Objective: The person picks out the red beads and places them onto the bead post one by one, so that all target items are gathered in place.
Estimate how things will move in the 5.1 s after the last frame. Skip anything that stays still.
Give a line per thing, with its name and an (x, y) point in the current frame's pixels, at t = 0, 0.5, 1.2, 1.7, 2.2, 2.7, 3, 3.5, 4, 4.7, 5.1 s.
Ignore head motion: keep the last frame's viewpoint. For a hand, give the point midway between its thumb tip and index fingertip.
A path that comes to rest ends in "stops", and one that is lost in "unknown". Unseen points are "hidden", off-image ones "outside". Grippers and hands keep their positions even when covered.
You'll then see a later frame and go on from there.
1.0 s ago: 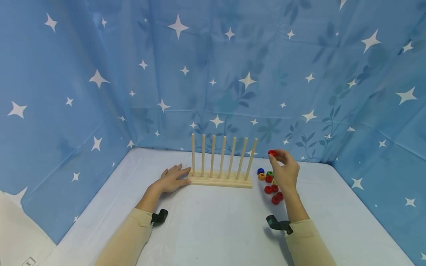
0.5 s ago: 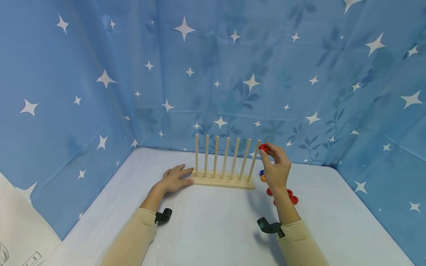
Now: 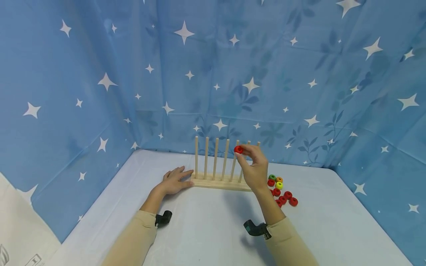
red wooden bead: (239, 150) (221, 148) (203, 135) (203, 135) (200, 134) (197, 134) (196, 136) (197, 140) (197, 176) stops
right hand: (241, 150) (223, 148) (203, 135) (203, 135) (200, 134) (198, 135) (196, 135) (197, 141) (201, 139) (227, 147) (249, 148)

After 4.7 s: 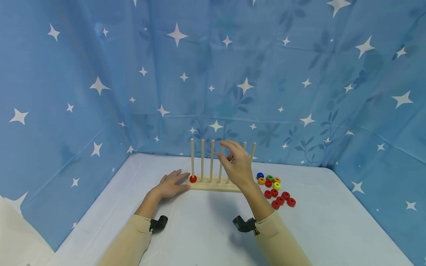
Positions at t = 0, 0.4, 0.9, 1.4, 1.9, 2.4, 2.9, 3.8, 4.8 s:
right hand: (222, 148) (244, 149) (261, 150) (270, 157) (271, 165) (271, 170) (270, 174) (270, 181) (271, 178)

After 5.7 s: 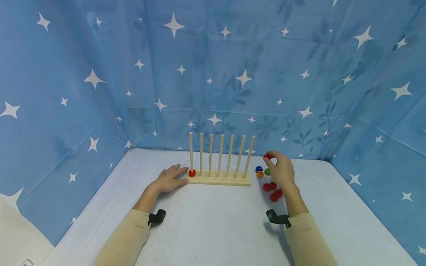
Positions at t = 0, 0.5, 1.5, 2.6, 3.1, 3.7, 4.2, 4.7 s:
red wooden bead: (268, 157) (264, 152) (251, 148) (232, 149) (220, 149) (210, 151) (206, 150) (200, 148)
right hand: (269, 156) (266, 151) (252, 148) (233, 149) (221, 149) (211, 151) (207, 151) (201, 148)

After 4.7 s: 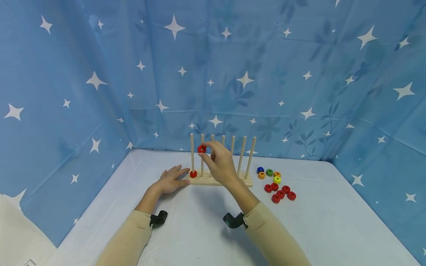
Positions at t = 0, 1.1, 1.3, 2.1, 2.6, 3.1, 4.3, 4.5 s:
red wooden bead: (202, 149) (194, 139) (195, 137) (193, 135) stops
right hand: (202, 149) (194, 139) (195, 136) (194, 134) stops

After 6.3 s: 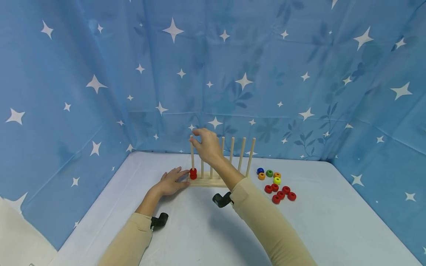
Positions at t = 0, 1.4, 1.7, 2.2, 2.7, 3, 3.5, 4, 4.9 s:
right hand: (193, 135) (203, 144) (207, 148) (218, 153) (230, 149) (235, 148) (243, 146) (250, 144) (264, 144)

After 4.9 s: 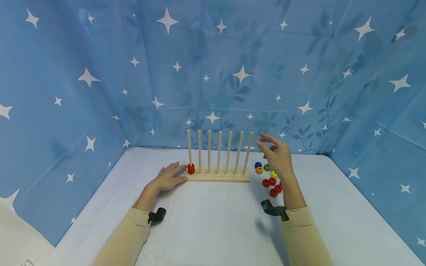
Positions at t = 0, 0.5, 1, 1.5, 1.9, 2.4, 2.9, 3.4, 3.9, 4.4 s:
right hand: (261, 139) (264, 144) (266, 149) (266, 153) (265, 161) (267, 168) (267, 179) (266, 183) (268, 185) (267, 181)

